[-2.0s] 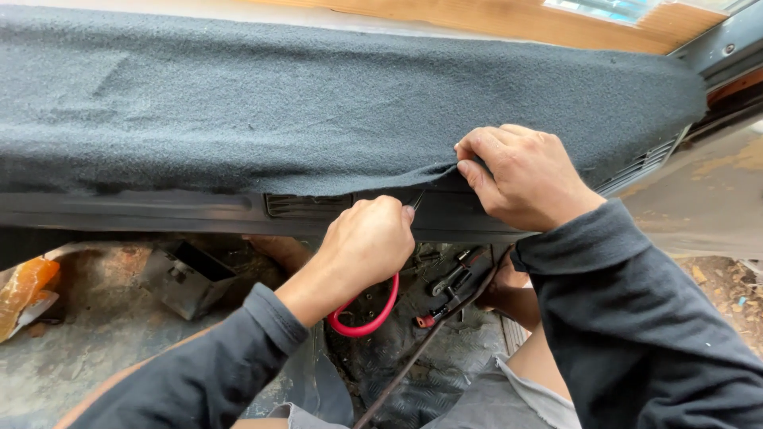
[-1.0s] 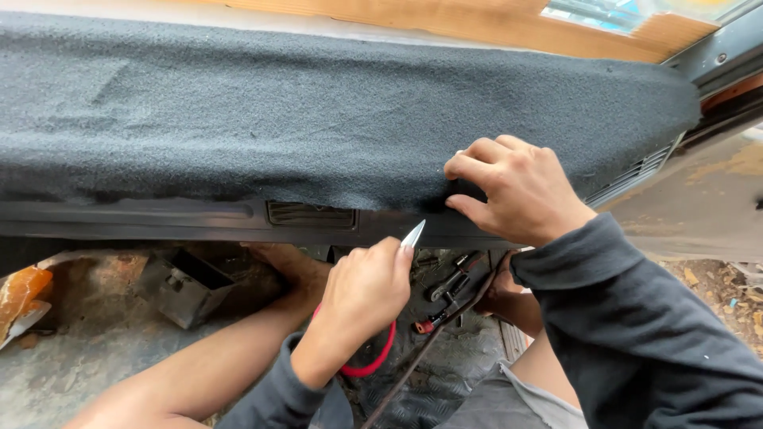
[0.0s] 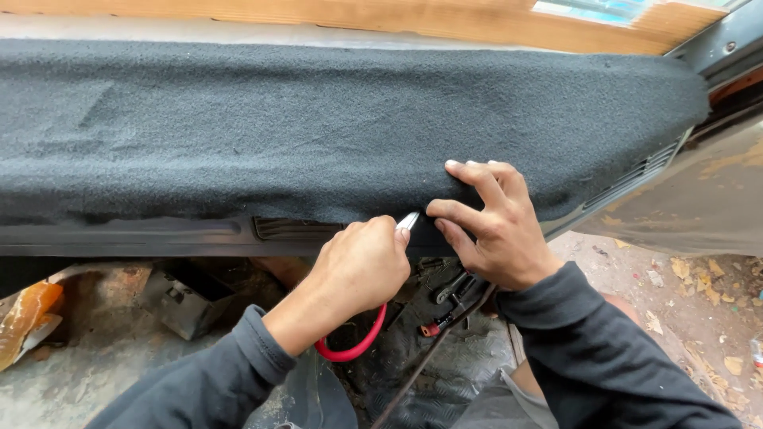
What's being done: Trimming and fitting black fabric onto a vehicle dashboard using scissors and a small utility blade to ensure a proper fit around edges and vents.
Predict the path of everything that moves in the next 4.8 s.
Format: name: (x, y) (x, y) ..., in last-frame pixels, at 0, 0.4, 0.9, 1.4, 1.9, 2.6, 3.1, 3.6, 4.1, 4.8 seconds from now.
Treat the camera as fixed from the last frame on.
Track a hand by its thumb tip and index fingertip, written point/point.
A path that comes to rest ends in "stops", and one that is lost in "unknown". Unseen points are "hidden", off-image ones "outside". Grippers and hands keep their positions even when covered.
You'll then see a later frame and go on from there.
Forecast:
red-handled scissors: (372, 286) (373, 272) (398, 341) (422, 309) (437, 341) (425, 343) (422, 349) (402, 352) (384, 306) (407, 289)
left hand: (399, 230)/(390, 244) (407, 220)/(394, 235) (402, 321)/(415, 299) (409, 328)/(399, 296) (442, 378)/(451, 339) (434, 335)/(444, 305) (429, 342)/(440, 321) (427, 340)/(433, 342) (413, 267)/(403, 283) (431, 232)/(425, 266)
right hand: (437, 217)/(429, 207) (428, 221)/(430, 207) (412, 321)/(409, 280) (444, 280)/(432, 275) (437, 310)/(436, 312) (457, 250)/(466, 235) (451, 297)/(460, 301) (429, 210)/(437, 216) (465, 228)/(483, 189) (457, 212)/(460, 181)

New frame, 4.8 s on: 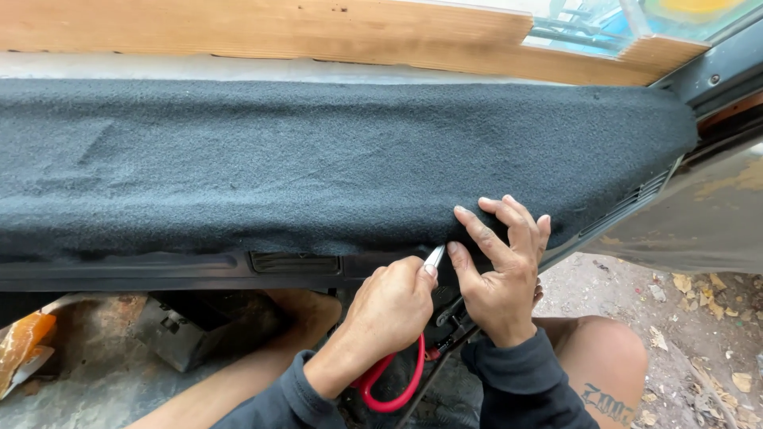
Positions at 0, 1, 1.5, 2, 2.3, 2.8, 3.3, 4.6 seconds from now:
red-handled scissors: (405, 324) (425, 386) (420, 344) (434, 338) (451, 338) (444, 320) (439, 319) (434, 318)
left hand: (429, 265)/(423, 300) (423, 350)/(411, 350) (452, 321)/(445, 285) (453, 303)/(465, 311) (464, 293)/(470, 317) (460, 262)/(472, 285) (461, 264)/(473, 286) (460, 251)/(462, 267)
right hand: (454, 244)/(456, 214) (438, 318)/(419, 309) (493, 272)/(484, 265) (488, 248)/(490, 287) (490, 247)/(490, 283) (487, 242)/(490, 280) (488, 241)/(485, 269) (480, 247)/(485, 280)

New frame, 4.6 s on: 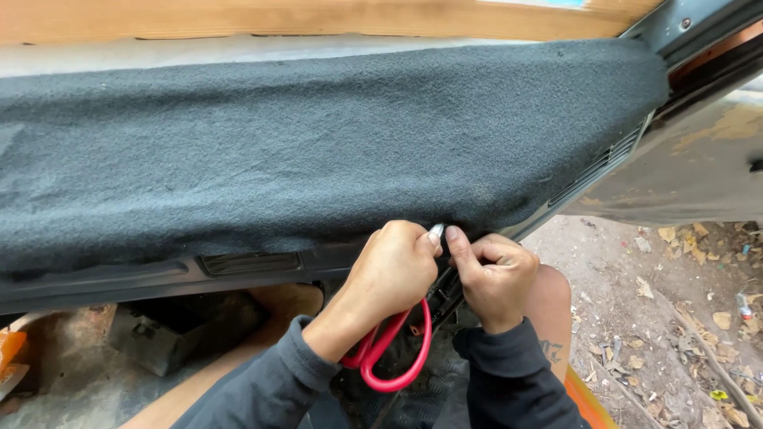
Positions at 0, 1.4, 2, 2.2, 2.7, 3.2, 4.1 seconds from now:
red-handled scissors: (405, 305) (394, 309) (335, 252) (336, 252) (344, 287) (316, 309) (353, 312)
left hand: (426, 234)/(432, 249) (416, 247)/(406, 262) (386, 248)/(380, 239) (392, 250)/(377, 246) (391, 243)/(377, 236) (371, 276)/(357, 289) (387, 244)/(375, 272)
right hand: (448, 227)/(456, 261) (436, 231)/(449, 196) (432, 230)/(450, 193) (431, 231)/(449, 193) (432, 232)/(449, 197) (416, 230)/(452, 196) (399, 230)/(448, 199)

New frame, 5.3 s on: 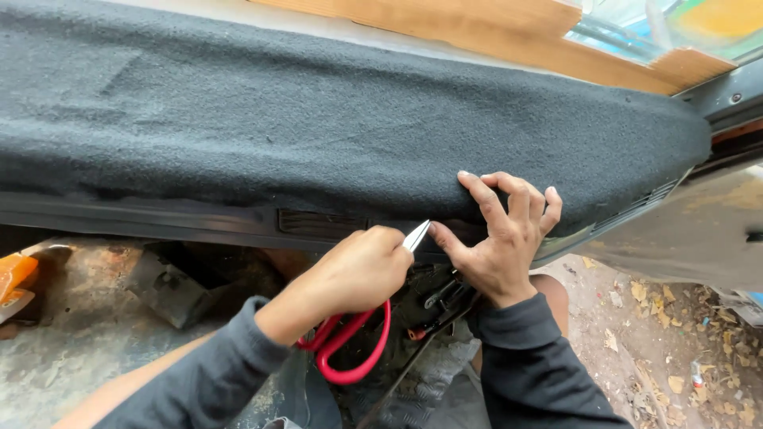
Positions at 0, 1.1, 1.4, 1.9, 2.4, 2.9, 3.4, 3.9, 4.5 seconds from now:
red-handled scissors: (372, 298) (369, 292) (379, 293) (354, 290) (339, 282) (333, 281) (318, 283) (338, 279) (318, 289)
black felt fabric: (365, 129) (349, 124) (352, 126) (346, 122) (342, 120) (345, 115) (335, 120) stops
left hand: (403, 249)/(387, 274) (399, 237)/(384, 249) (397, 234)/(388, 250) (379, 237)/(369, 249) (365, 230)/(363, 244) (353, 221)/(359, 238) (346, 223)/(347, 241) (359, 216)/(360, 234) (343, 230)/(344, 250)
right hand: (429, 222)/(463, 178) (413, 212)/(453, 171) (416, 216)/(453, 171) (400, 211)/(425, 172) (399, 211)/(425, 169) (391, 207)/(417, 165) (387, 208)/(386, 167) (387, 202)/(381, 164) (374, 209)/(384, 164)

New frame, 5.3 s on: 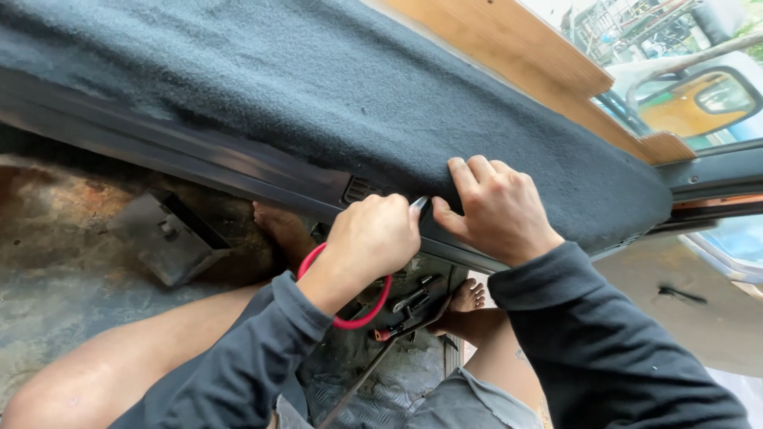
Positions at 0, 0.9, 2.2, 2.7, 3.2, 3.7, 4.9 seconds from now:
red-handled scissors: (367, 260) (340, 251) (367, 262) (362, 265) (356, 263) (354, 255) (303, 236)
black felt fabric: (420, 112) (427, 105) (421, 108) (416, 106) (416, 112) (415, 106) (397, 94)
left hand: (414, 206)/(395, 224) (393, 194)/(375, 216) (400, 201)/(392, 223) (391, 205)/(384, 222) (387, 199)/(380, 216) (382, 202)/(373, 217) (344, 178)/(341, 199)
right hand: (437, 202)/(454, 162) (425, 198)/(458, 162) (433, 198)/(453, 162) (425, 196)/(416, 140) (429, 196)/(409, 146) (407, 189)/(411, 136) (376, 177)/(395, 147)

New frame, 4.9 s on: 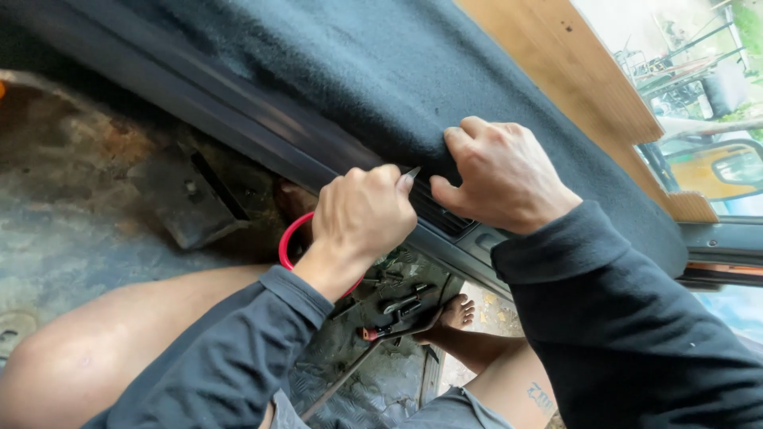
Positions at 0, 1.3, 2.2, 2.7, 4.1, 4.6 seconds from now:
red-handled scissors: (348, 226) (339, 222) (366, 229) (354, 232) (364, 236) (373, 230)
black felt fabric: (477, 102) (486, 114) (484, 110) (487, 113) (489, 119) (492, 117)
left hand: (406, 177)/(392, 196) (382, 201)/(377, 195) (420, 180)/(404, 197) (414, 190)/(392, 205) (423, 195)/(400, 207) (432, 182)/(415, 199)
right hand: (434, 181)/(459, 155) (450, 190)/(447, 126) (438, 185)/(440, 125) (437, 184)/(452, 130) (449, 191)/(463, 140) (451, 188)/(457, 138)

